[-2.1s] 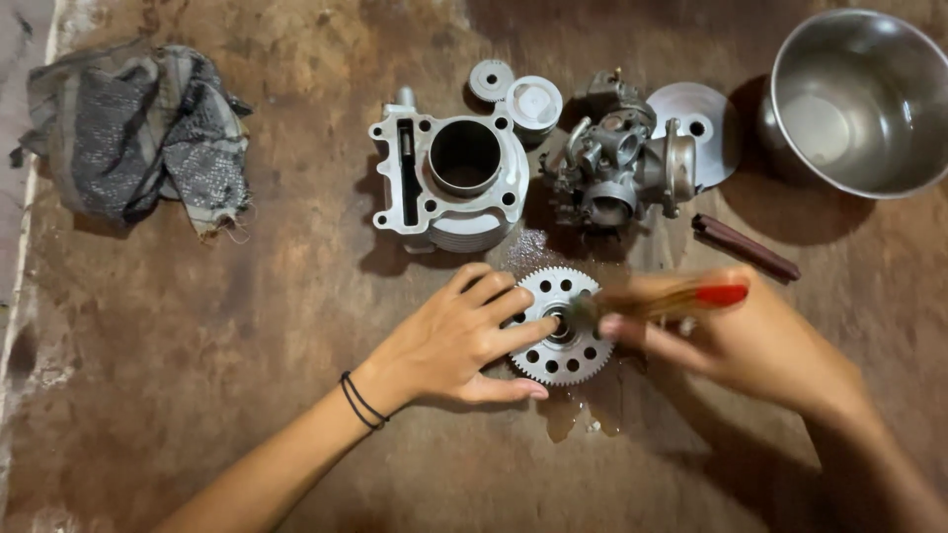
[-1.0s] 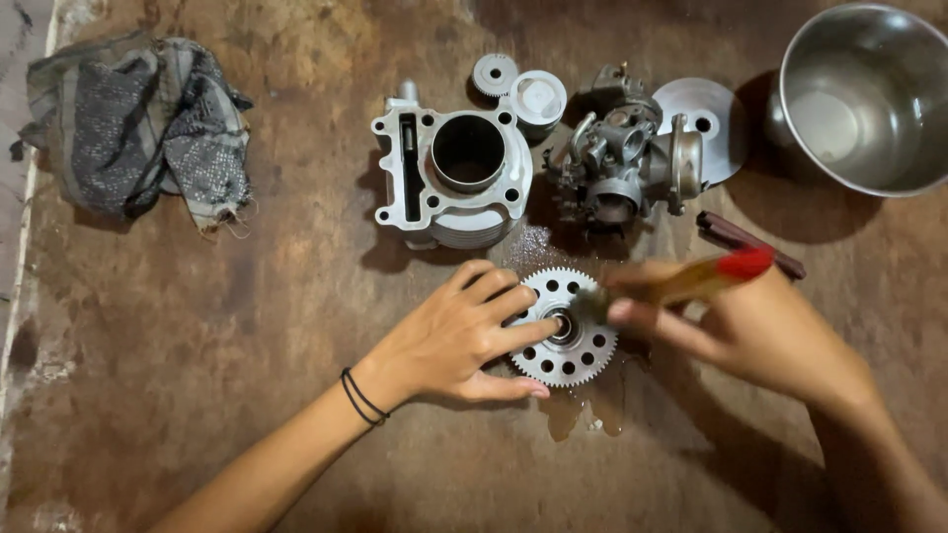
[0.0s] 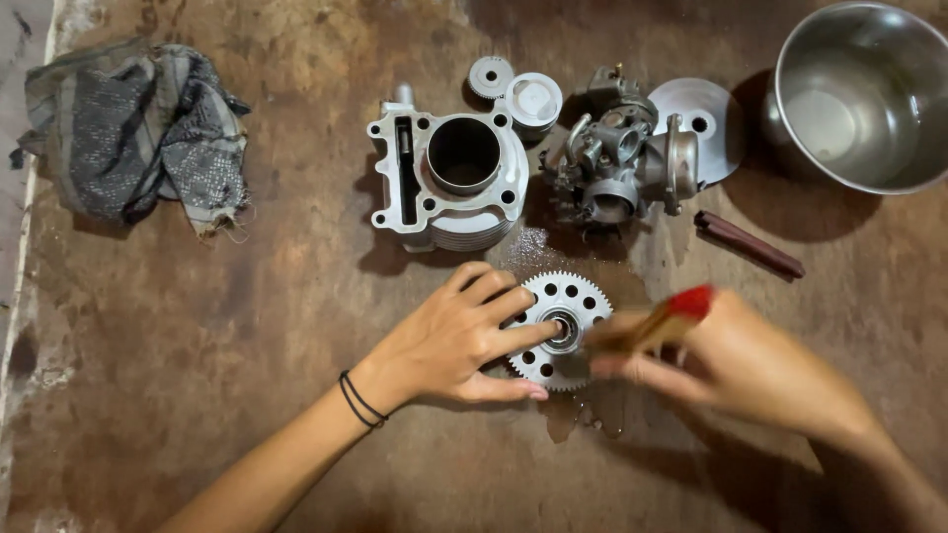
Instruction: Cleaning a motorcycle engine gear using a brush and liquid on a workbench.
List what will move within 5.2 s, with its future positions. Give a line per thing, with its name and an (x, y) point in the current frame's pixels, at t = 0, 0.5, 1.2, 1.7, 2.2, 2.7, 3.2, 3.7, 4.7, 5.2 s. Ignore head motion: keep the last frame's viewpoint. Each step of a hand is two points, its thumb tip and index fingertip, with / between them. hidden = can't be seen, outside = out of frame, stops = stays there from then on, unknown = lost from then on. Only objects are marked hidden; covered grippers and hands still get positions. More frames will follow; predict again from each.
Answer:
wooden brush with red-tipped handle: (644, 335) (677, 276) (639, 345) (668, 266) (650, 302) (640, 339) (660, 293) (649, 329) (670, 283) (647, 332)
right hand: (607, 372)/(594, 342) (616, 319)/(607, 291) (606, 378)/(589, 352) (608, 311)/(598, 277) (603, 339)/(594, 309) (607, 369)/(591, 347) (606, 329)/(591, 298) (606, 365)/(591, 327) (611, 317)/(610, 278) (619, 371)/(597, 339)

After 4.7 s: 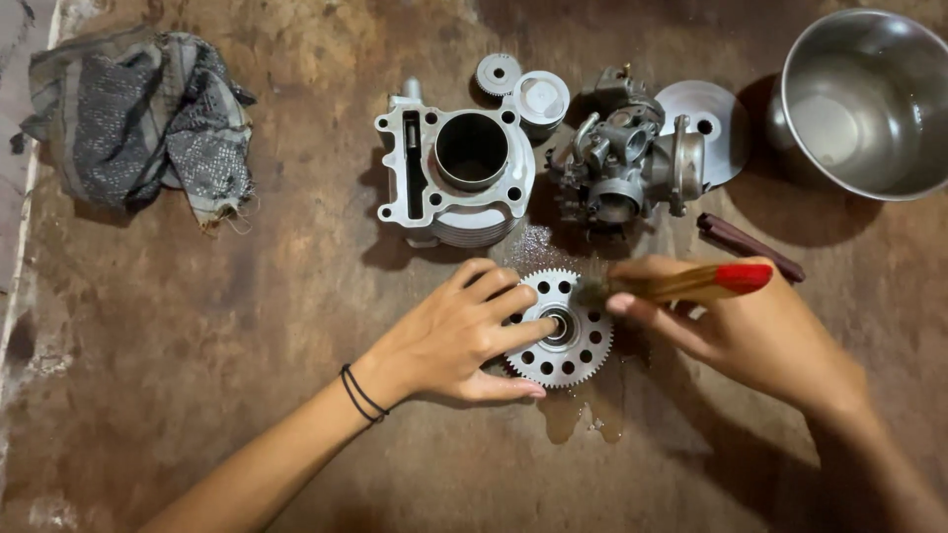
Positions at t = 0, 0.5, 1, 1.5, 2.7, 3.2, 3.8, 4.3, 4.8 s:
wooden brush with red-tipped handle: (673, 286) (650, 334) (655, 317) (666, 297) (656, 327) (654, 326) (665, 306) (646, 336) (676, 281)
right hand: (614, 318)/(613, 280) (622, 372)/(600, 341) (609, 355)/(596, 324) (619, 338)/(613, 305) (629, 364)/(613, 339) (618, 370)/(602, 333) (617, 337)/(606, 305) (619, 369)/(597, 340) (613, 317)/(607, 278)

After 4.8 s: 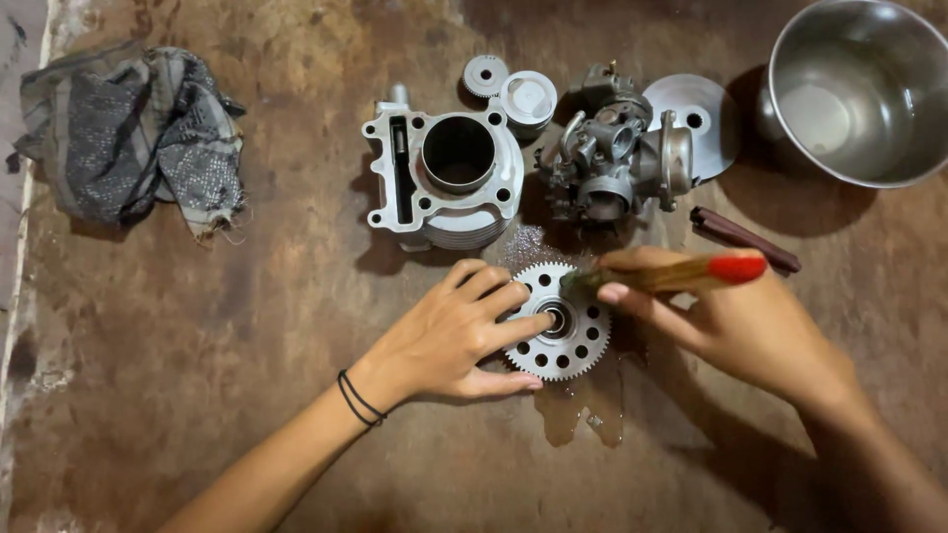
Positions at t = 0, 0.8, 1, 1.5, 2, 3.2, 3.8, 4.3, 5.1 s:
wooden brush with red-tipped handle: (665, 275) (656, 301) (646, 316) (658, 283) (640, 331) (627, 350) (665, 272) (646, 307) (647, 314)
right hand: (604, 314)/(598, 275) (607, 335)/(597, 302) (608, 355)/(587, 329) (605, 317)/(597, 286) (601, 360)/(599, 341) (601, 385)/(586, 362) (603, 314)/(599, 276) (602, 339)/(595, 299) (600, 348)/(592, 324)

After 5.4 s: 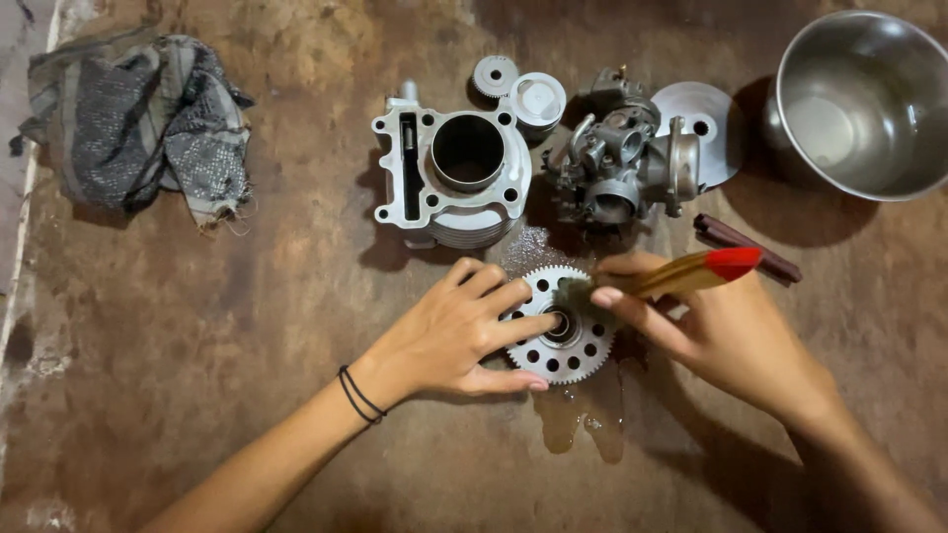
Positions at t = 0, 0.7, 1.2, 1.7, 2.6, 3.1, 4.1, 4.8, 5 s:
wooden brush with red-tipped handle: (662, 278) (671, 284) (657, 311) (656, 332) (678, 273) (659, 316) (662, 297) (665, 303) (642, 340)
right hand: (603, 310)/(604, 276) (605, 323)/(601, 289) (614, 341)/(600, 301) (628, 365)/(607, 334) (622, 317)/(610, 281) (629, 349)/(611, 324) (609, 332)/(611, 298) (613, 340)/(602, 304) (612, 368)/(588, 341)

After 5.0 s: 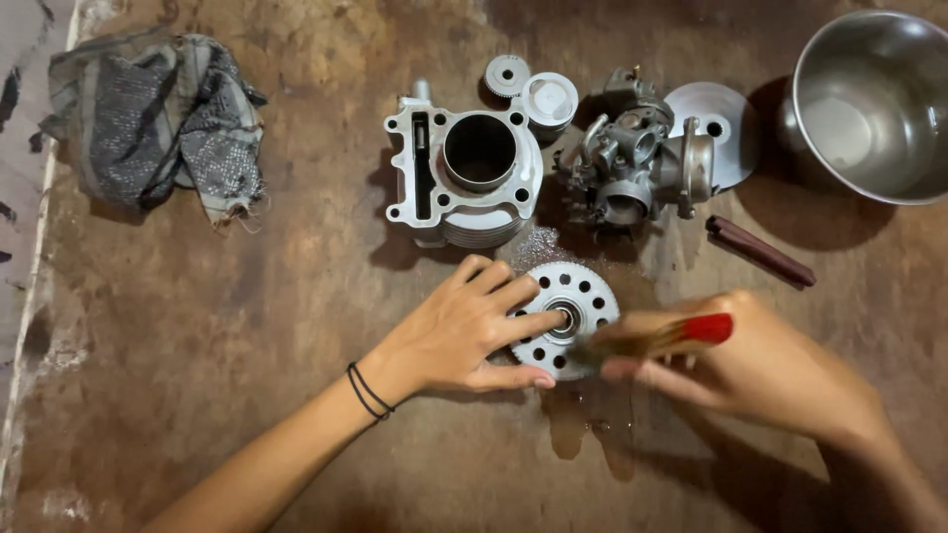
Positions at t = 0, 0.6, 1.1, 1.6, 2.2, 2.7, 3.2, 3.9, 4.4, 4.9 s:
wooden brush with red-tipped handle: (652, 341) (684, 280) (665, 313) (648, 357) (673, 314) (644, 361) (670, 322) (655, 333) (674, 284) (667, 321)
right hand: (621, 368)/(597, 340) (622, 321)/(614, 279) (624, 355)/(617, 327) (622, 385)/(602, 353) (624, 373)/(602, 340) (621, 389)/(594, 354) (634, 361)/(607, 321) (619, 369)/(599, 337) (609, 324)/(605, 284) (634, 342)/(616, 316)

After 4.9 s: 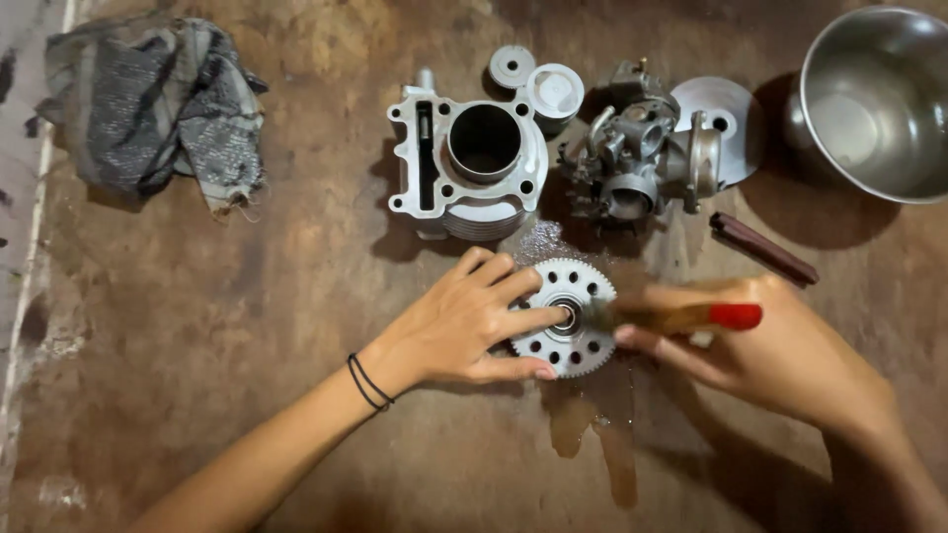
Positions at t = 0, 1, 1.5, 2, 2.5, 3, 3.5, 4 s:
wooden brush with red-tipped handle: (671, 317) (671, 304) (664, 325) (658, 327) (677, 281) (671, 293) (657, 332) (681, 297)
right hand: (638, 337)/(619, 312) (620, 335)/(610, 305) (628, 349)/(608, 326) (620, 359)/(599, 325) (613, 311)/(602, 272) (627, 327)/(619, 296) (633, 366)/(615, 343) (629, 339)/(617, 312)

